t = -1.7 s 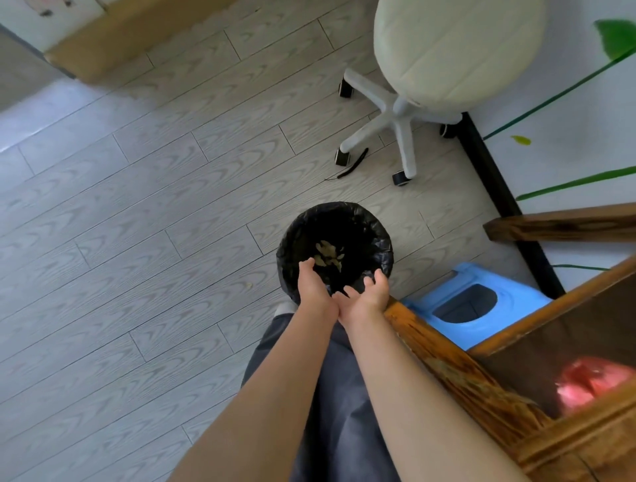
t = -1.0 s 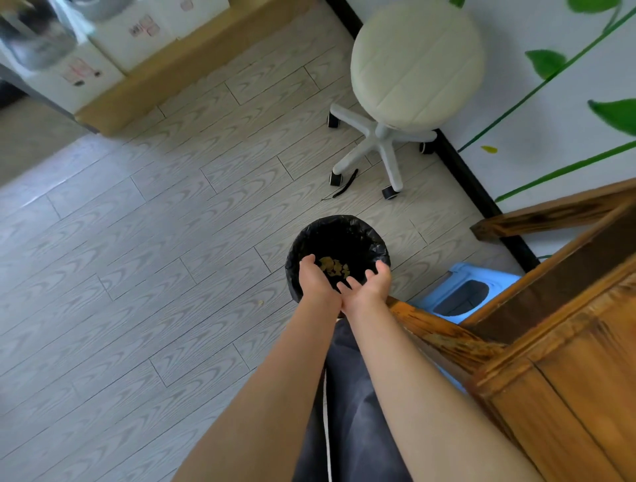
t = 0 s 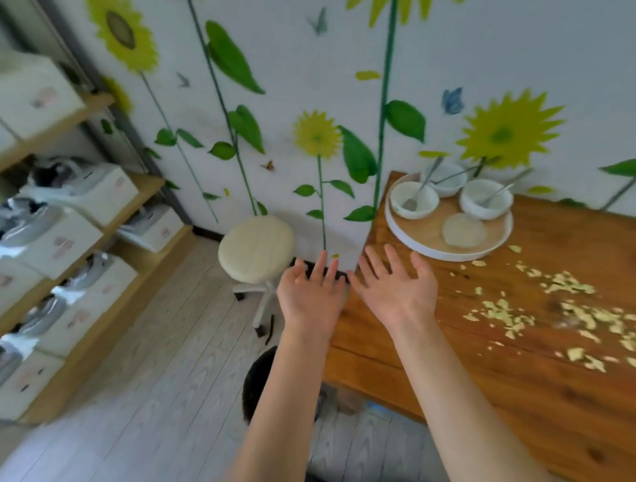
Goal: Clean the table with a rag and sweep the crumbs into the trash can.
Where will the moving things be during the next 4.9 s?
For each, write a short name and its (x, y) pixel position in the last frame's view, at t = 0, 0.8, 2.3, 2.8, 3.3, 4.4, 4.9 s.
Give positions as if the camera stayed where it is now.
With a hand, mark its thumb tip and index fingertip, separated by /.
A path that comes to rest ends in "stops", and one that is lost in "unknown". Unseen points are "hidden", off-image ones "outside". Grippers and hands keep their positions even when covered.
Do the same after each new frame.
dark gray rag: hidden outside outside outside outside (603, 283) outside
pile of pale yellow crumbs: (561, 316) (561, 316) (561, 316) (561, 316) (561, 316) (520, 328) (510, 328)
left hand: (304, 268)/(305, 256) (625, 257)/(605, 247) outside outside outside (548, 290)/(535, 292) (622, 215)/(603, 222)
right hand: (404, 254)/(381, 247) outside outside outside outside (558, 300)/(567, 321) (632, 220)/(615, 236)

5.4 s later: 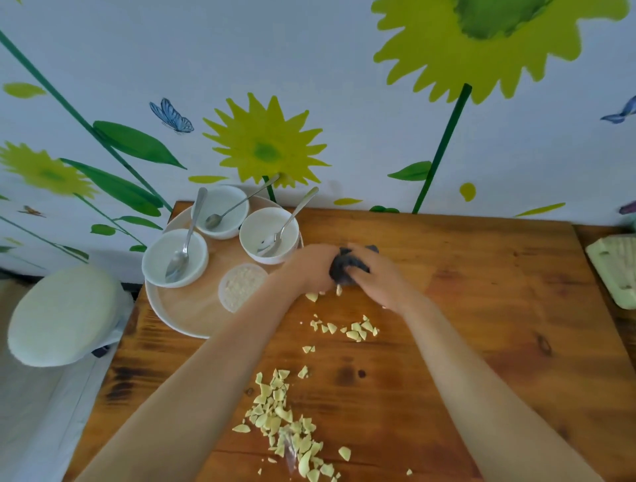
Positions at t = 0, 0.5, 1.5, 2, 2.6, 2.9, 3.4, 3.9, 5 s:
dark gray rag: (351, 264) (344, 299) (285, 406) (288, 403) (326, 366) (289, 351) (237, 375) (243, 437) (513, 445)
pile of pale yellow crumbs: (288, 422) (288, 422) (280, 481) (284, 472) (284, 472) (284, 472) (284, 472) outside outside
left hand: (343, 278)/(337, 269) (330, 322)/(329, 304) (266, 435)/(274, 399) (254, 390)/(254, 397) (309, 360)/(326, 329) (258, 377)/(270, 336) (214, 417)/(216, 382) (211, 450)/(219, 453) (471, 407)/(524, 401)
right hand: (345, 264)/(339, 252) (332, 318)/(325, 307) (266, 445)/(263, 420) (275, 387)/(283, 390) (317, 371)/(317, 344) (272, 378)/(274, 340) (239, 399)/(219, 383) (234, 450)/(220, 463) (535, 449)/(518, 394)

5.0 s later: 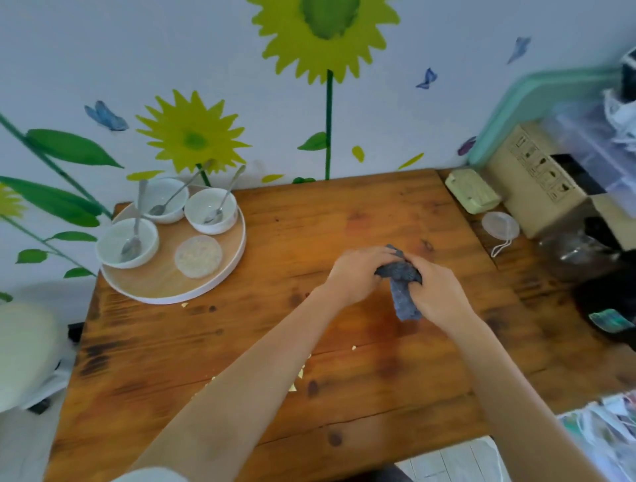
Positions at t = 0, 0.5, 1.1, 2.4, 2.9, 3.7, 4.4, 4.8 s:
dark gray rag: (400, 282) (367, 328) (298, 374) (203, 379) (165, 324) (248, 322) (262, 309) (262, 309)
pile of pale yellow crumbs: (296, 376) (296, 376) (200, 406) (130, 426) stops
left hand: (372, 267)/(402, 256) (321, 314)/(349, 314) (233, 360)/(262, 357) (91, 370)/(112, 353) (45, 355)/(50, 328) (84, 367)/(83, 347) outside outside
right hand: (409, 276)/(398, 253) (361, 338)/(368, 342) (270, 391)/(268, 391) (118, 403)/(123, 397) (74, 361)/(56, 351) (217, 325)/(230, 315) (20, 452)/(41, 378) outside

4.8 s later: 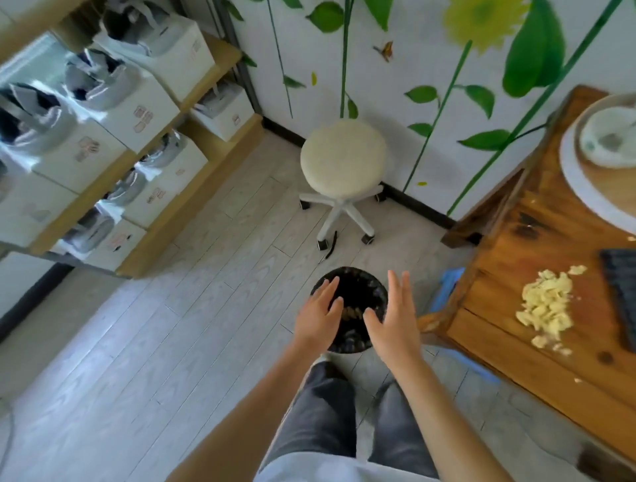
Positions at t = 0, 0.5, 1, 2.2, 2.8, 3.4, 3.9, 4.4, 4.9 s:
black-lined trash can: (349, 309) (349, 309) (349, 306) (395, 269) (415, 243) (446, 230) (453, 226) (447, 227) (446, 228)
dark gray rag: (622, 293) (622, 293) (622, 293) (622, 293) (622, 293) outside outside outside outside
left hand: (339, 294)/(336, 274) (318, 302)/(317, 289) (318, 311)/(309, 303) (344, 259)/(344, 254) (373, 227)/(372, 225) (413, 205)/(412, 205) (429, 201)/(428, 200) stops
right hand: (366, 305)/(392, 265) (351, 319)/(365, 300) (373, 316)/(380, 308) (438, 269)/(461, 273) (486, 195)/(513, 173) (615, 275)/outside outside outside outside

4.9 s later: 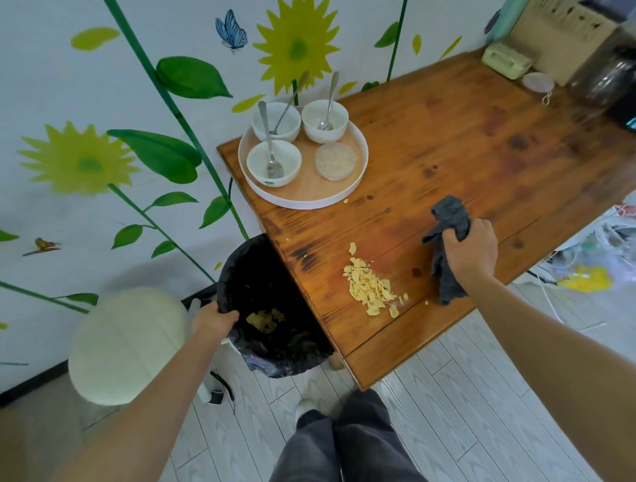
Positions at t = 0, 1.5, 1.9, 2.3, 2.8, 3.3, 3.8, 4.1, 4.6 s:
dark gray rag: (449, 246) (335, 241) (431, 195) (383, 225) (268, 303) (333, 255) (337, 257) (310, 285) (310, 268)
right hand: (451, 227)/(459, 236) (352, 223)/(350, 217) (439, 178)/(445, 162) (364, 220)/(365, 214) (263, 304)/(257, 295) (348, 229)/(344, 222) (311, 245)/(318, 221) (285, 275)/(276, 269) (308, 236)/(297, 222)

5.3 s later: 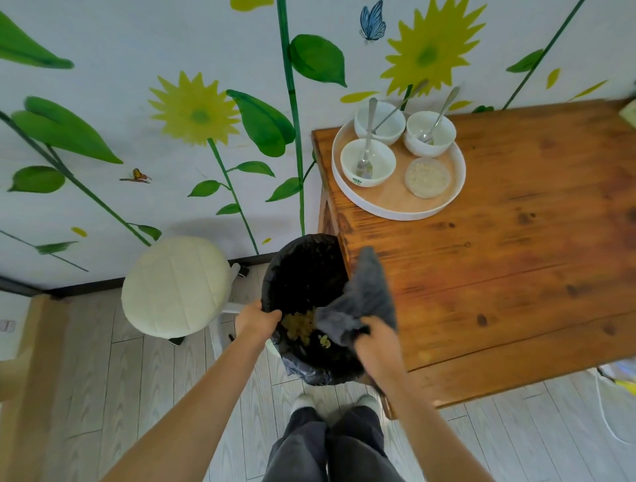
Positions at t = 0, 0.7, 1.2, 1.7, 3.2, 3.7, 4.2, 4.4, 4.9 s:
black-lined trash can: (310, 308) (284, 419) (283, 449) (282, 435) (269, 457) stops
dark gray rag: (360, 302) (311, 385) (308, 420) (297, 421) (281, 480) outside (275, 465) (277, 464) (277, 472)
left hand: (278, 311)/(275, 313) (247, 456)/(247, 451) outside outside/(270, 476) outside/(291, 478) outside/(264, 481) outside outside/(251, 480) (265, 480)/(260, 480)
right hand: (357, 339)/(347, 332) (320, 397)/(316, 390) (317, 432)/(313, 423) (302, 431)/(304, 425) (266, 478)/(265, 479) (281, 462)/(291, 461) (282, 471)/(278, 460) (289, 460)/(287, 434) (281, 462)/(279, 456)

